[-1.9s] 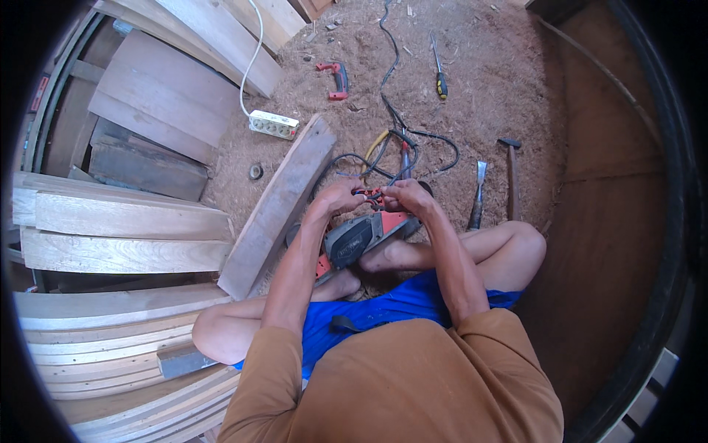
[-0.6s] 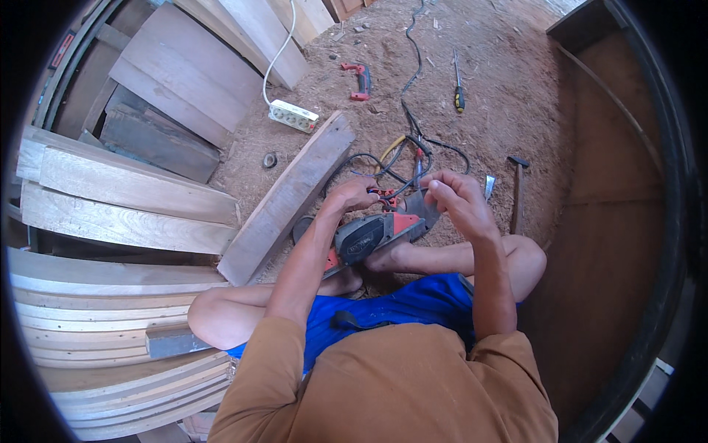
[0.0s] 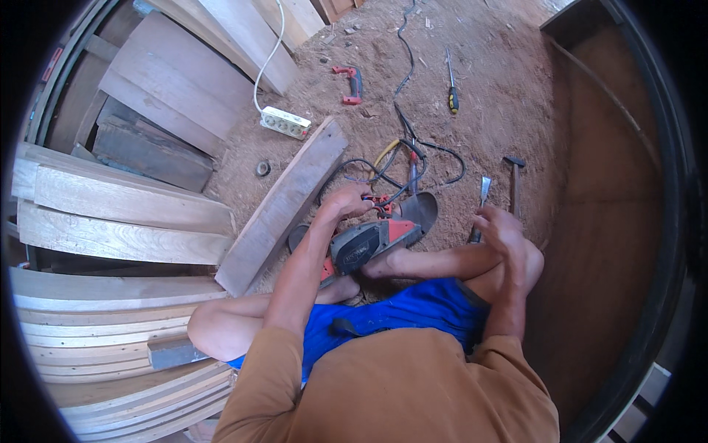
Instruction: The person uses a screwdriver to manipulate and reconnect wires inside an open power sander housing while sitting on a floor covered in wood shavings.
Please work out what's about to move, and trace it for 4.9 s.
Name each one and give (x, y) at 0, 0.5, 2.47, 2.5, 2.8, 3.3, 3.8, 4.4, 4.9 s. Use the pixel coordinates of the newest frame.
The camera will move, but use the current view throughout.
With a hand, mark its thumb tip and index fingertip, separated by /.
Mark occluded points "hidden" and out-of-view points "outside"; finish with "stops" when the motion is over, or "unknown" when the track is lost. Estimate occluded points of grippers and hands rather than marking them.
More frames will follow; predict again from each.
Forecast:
left hand: (370, 206)/(367, 199) (367, 194)/(365, 195) (347, 204)/(354, 206) (347, 205)/(354, 206) (349, 209)/(355, 209) (347, 206)/(353, 207) (347, 207)/(354, 208) (348, 207)/(354, 208) (350, 216)/(359, 213)
right hand: (478, 221)/(483, 215) (434, 215)/(436, 206) (400, 163)/(400, 160) (399, 161)/(400, 158) (404, 137)/(405, 135) (426, 141)/(428, 142) (427, 146)/(428, 144) (406, 128)/(409, 126) (341, 61)/(342, 59)

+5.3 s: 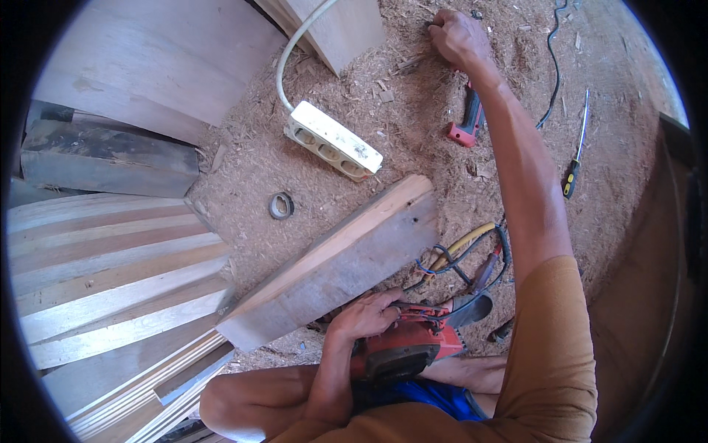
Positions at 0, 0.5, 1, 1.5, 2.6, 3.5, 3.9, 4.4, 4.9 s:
red and gray power sander: (400, 348) (400, 344) (396, 340) (397, 344) (391, 324) (390, 334) stops
small dark gray piece: (429, 24) (485, 55) hidden hidden hidden hidden hidden hidden hidden
left hand: (392, 312)/(402, 305) (389, 303)/(399, 295) (387, 297)/(396, 295) (389, 296)/(398, 294) (387, 280)/(402, 275) (397, 298)/(404, 282) (431, 306)/(416, 286) (433, 309)/(418, 283) (431, 299)/(417, 281)
right hand: (431, 29)/(437, 25) (483, 56)/(475, 44) (465, 49)/(456, 47) (438, 27)/(438, 23) (506, 261)/(504, 257) (496, 255)/(494, 251) (501, 287)/(501, 276) (468, 332)/(473, 319) (465, 328)/(467, 317)

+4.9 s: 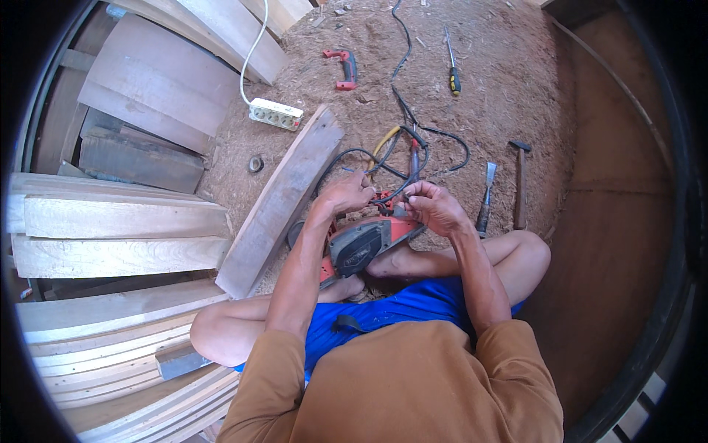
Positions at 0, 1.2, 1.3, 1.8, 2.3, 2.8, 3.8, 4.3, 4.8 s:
left hand: (373, 192)/(362, 189) (374, 195)/(375, 188) (374, 195)/(375, 189) (376, 197)/(375, 188) (376, 196)/(374, 189) (382, 198)/(381, 188) (383, 195)/(385, 188) (375, 200)/(386, 191) (381, 209)/(389, 189)
right hand: (409, 199)/(408, 191) (394, 202)/(397, 199) (394, 202)/(397, 200) (397, 199)/(400, 201) (397, 200)/(400, 203) (393, 199)/(395, 198) (390, 200)/(394, 196) (398, 196)/(400, 192) (415, 173)/(427, 171)

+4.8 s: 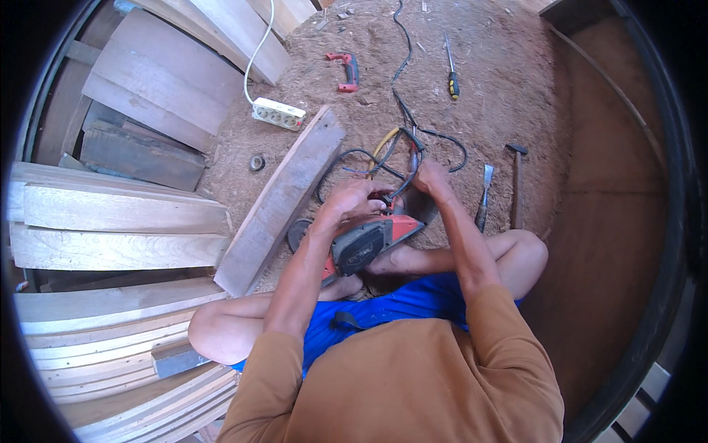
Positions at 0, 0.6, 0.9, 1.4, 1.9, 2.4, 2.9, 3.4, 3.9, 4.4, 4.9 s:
red and gray screwdriver: (414, 156) (462, 163) (443, 199) (423, 202) (414, 203) (407, 202) (410, 198) (399, 204) (396, 209) (400, 214) (407, 211)
left hand: (380, 209)/(387, 189) (389, 207)/(386, 188) (385, 204)/(389, 186) (386, 202)/(392, 185) (385, 204)/(390, 187) (381, 198)/(384, 185) (376, 198)/(389, 184) (380, 196)/(384, 182) (383, 197)/(373, 192) (383, 207)/(371, 198) (371, 209)/(389, 190)
right hand: (412, 175)/(425, 172) (473, 172)/(473, 165) (470, 205)/(467, 187) (443, 207)/(439, 191) (433, 211)/(434, 191) (424, 201)/(436, 191) (422, 201)/(433, 185) (420, 215)/(414, 201) (422, 223)/(411, 206) (422, 234)/(417, 215) (433, 221)/(432, 205)

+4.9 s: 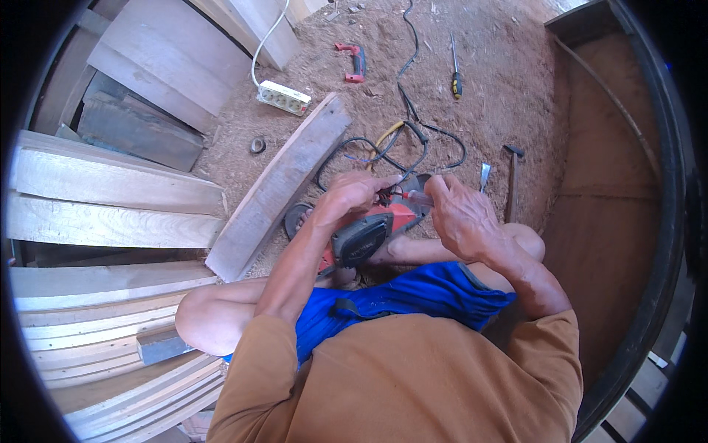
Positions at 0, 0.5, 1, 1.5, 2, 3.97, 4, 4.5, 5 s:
red and gray screwdriver: (415, 196) (419, 195) (421, 195) (412, 198) (413, 198) (409, 180) (407, 180) (409, 179) (404, 177)
right hand: (438, 209)/(438, 193) (437, 207)/(447, 193) (438, 207)/(447, 193) (432, 216)/(434, 201) (430, 215)/(433, 200) (430, 183)/(430, 170) (429, 183)/(428, 170) (423, 180)/(431, 168) (424, 176)/(429, 161)

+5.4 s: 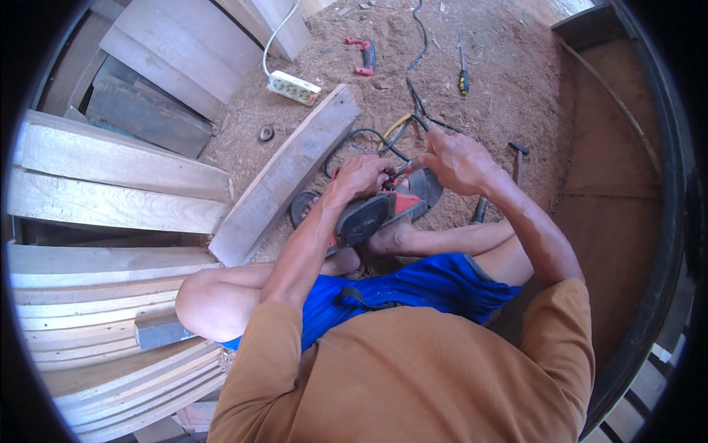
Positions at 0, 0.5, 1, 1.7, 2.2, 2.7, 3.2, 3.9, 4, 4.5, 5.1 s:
red and gray power sander: (367, 217) (369, 218) (367, 220) (370, 222) (371, 227) stops
red and gray screwdriver: (408, 168) (410, 168) (414, 169) (420, 177) (426, 186) (431, 192) (430, 193) (428, 191) (428, 192) (423, 187) (423, 189)
left hand: (383, 178)/(390, 170) (385, 176)/(389, 169) (386, 183)/(395, 175) (390, 188)/(397, 180) (394, 191)/(400, 183) stops
right hand: (427, 161)/(436, 148) (423, 159)/(435, 152) (426, 170)/(436, 157) (439, 175)/(444, 162) (442, 183)/(453, 180) (448, 197)/(452, 191) (446, 199)/(445, 188) (442, 196)/(442, 191) (445, 198)/(442, 188) (440, 192)/(441, 180) (439, 186)/(439, 175)

